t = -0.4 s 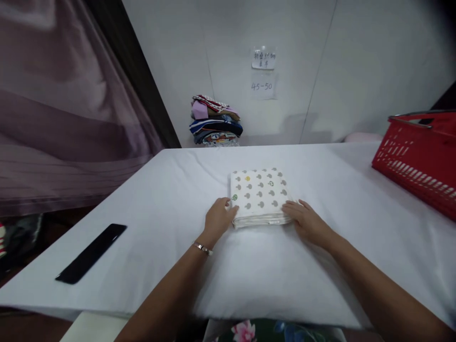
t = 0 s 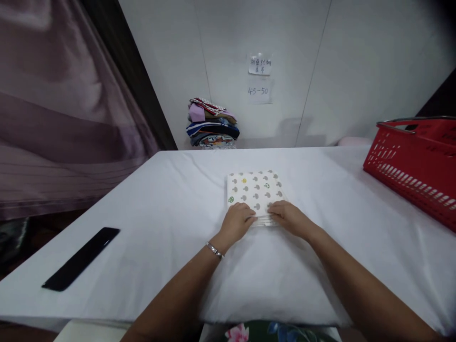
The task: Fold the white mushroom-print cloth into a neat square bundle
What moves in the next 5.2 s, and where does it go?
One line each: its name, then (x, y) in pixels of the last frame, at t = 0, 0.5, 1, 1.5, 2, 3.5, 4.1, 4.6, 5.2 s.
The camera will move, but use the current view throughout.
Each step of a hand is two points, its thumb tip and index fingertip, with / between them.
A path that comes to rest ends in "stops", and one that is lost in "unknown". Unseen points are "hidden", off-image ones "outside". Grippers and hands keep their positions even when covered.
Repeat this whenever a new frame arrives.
left hand: (256, 218)/(257, 217) (254, 213)/(256, 218) (247, 216)/(256, 215) (252, 217)/(255, 218) (255, 217)/(257, 216) (251, 218)/(259, 218) (258, 217)/(261, 218) stops

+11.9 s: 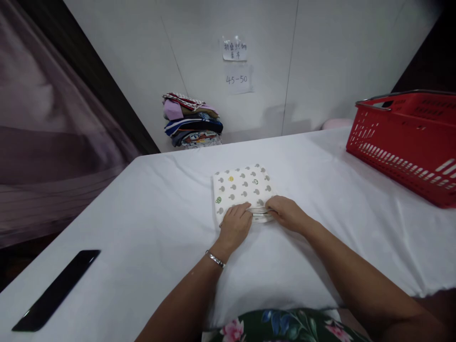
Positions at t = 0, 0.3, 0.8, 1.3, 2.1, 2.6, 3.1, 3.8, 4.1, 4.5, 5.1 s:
left hand: (250, 216)/(251, 218) (250, 215)/(252, 217) (250, 216)/(253, 212) (257, 222)/(257, 223) (254, 217)/(256, 217) (249, 216)/(253, 214) (255, 223)/(256, 223) (251, 218)/(254, 213) (242, 219)/(247, 215) (235, 222)/(240, 218) (224, 225)/(229, 218)

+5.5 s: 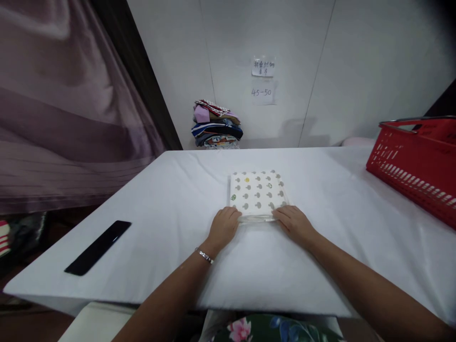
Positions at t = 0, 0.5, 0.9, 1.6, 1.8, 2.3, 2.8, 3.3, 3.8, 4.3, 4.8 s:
white mushroom-print cloth: (259, 196) (258, 194) (257, 194) (257, 198) (258, 198) (255, 197) (254, 198) (254, 197) (257, 195) (262, 201) (271, 207)
left hand: (236, 220)/(242, 216) (271, 217)/(271, 201) (271, 222)/(275, 207) (273, 221)/(275, 208) (273, 222)/(275, 208) (273, 221)/(274, 206) (271, 219)/(275, 201) (271, 220)/(274, 207) (262, 214)/(262, 207) (247, 212)/(240, 201) (258, 198)/(253, 187)
right hand: (279, 218)/(272, 215) (278, 219)/(271, 215) (279, 218)/(270, 214) (268, 191)/(271, 182) (263, 184)/(267, 175) (238, 183)/(242, 175) (223, 193)/(227, 183) (267, 201)/(269, 190) (281, 201)/(281, 193) (292, 200)/(294, 187) (291, 198)/(288, 188)

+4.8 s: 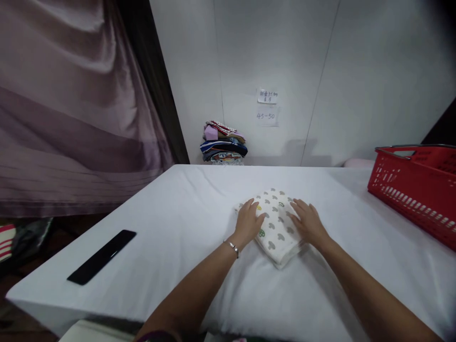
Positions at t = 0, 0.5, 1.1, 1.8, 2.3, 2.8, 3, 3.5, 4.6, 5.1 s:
white mushroom-print cloth: (274, 224) (277, 226) (274, 227) (264, 223) (263, 224) (264, 223) (264, 222) (265, 218) (267, 215) (269, 217)
left hand: (261, 214)/(257, 203) (260, 208)/(253, 201) (256, 197)/(247, 202) (267, 216)/(260, 201) (268, 220)/(261, 205) (269, 221)/(262, 206) (269, 220)/(262, 206) (285, 242)/(283, 230) (291, 229)/(288, 233) (290, 228)/(288, 234)
right hand: (294, 216)/(291, 205) (290, 224)/(291, 212) (296, 214)/(299, 206) (265, 199)/(265, 189) (261, 201)/(261, 191) (282, 208)/(282, 200) (292, 211)/(292, 203) (302, 206)/(299, 203) (299, 232)/(300, 237) (299, 233)/(300, 237)

